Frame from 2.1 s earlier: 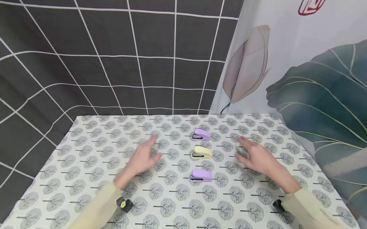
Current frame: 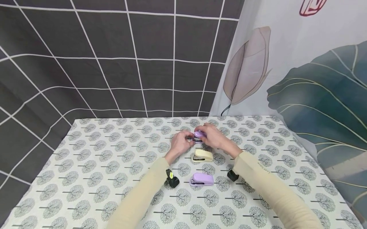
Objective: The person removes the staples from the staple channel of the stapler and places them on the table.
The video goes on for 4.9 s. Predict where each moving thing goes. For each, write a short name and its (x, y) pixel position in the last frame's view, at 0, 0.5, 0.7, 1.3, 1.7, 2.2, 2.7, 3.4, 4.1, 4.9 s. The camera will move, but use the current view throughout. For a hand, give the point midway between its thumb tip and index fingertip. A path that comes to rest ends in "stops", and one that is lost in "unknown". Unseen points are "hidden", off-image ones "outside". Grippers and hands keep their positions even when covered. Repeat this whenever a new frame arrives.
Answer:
purple mini stapler: (199, 136) (199, 136) (199, 137) (203, 137) (204, 137) (205, 138) (205, 138) (207, 139) stops
right hand: (200, 136) (200, 135) (201, 134) (207, 133) (211, 132) (213, 134) (215, 133) (218, 135) (222, 137) (224, 135)

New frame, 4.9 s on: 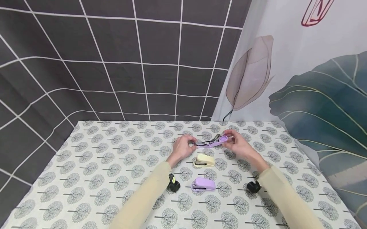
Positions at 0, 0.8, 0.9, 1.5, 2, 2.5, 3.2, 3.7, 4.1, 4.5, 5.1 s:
purple mini stapler: (211, 142) (207, 145) (206, 145) (201, 144) stops
right hand: (226, 140) (214, 140) (213, 141) (207, 146) (205, 146) (204, 146) (204, 146) stops

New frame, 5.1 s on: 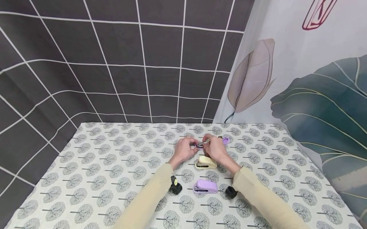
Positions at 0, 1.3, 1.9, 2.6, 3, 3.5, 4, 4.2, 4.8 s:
purple mini stapler: (201, 146) (210, 146) stops
strip of metal staples: (204, 142) (217, 137) (225, 136) (231, 138) (234, 140) (233, 144) (232, 147) stops
right hand: (206, 145) (218, 139) (227, 137) (238, 136) (241, 139) (240, 143) (238, 146) stops

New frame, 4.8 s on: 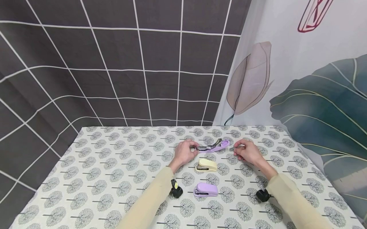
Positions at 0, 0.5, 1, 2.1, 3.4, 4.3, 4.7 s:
left hand: (201, 150) (201, 150) (201, 150) (201, 150) (196, 156) (202, 170) (202, 170)
right hand: (238, 150) (237, 151) (238, 152) (238, 153) (230, 159) (208, 166) (207, 165)

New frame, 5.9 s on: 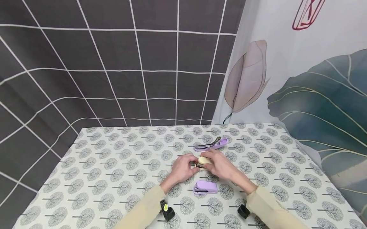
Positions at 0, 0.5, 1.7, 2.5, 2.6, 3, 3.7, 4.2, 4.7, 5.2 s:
pale yellow mini stapler: (202, 163) (202, 163) (208, 164) (209, 164) (210, 164) (211, 164) (213, 164) (212, 164) (205, 166) (202, 165)
right hand: (205, 162) (206, 162) (217, 159) (221, 158) (222, 158) (226, 159) (230, 161) (228, 165) (211, 168) (208, 168)

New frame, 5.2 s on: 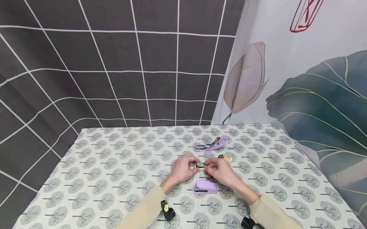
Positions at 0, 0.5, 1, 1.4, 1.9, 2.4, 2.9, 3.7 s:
strip of metal staples: hidden hidden hidden hidden hidden (200, 163) (202, 163) (208, 160)

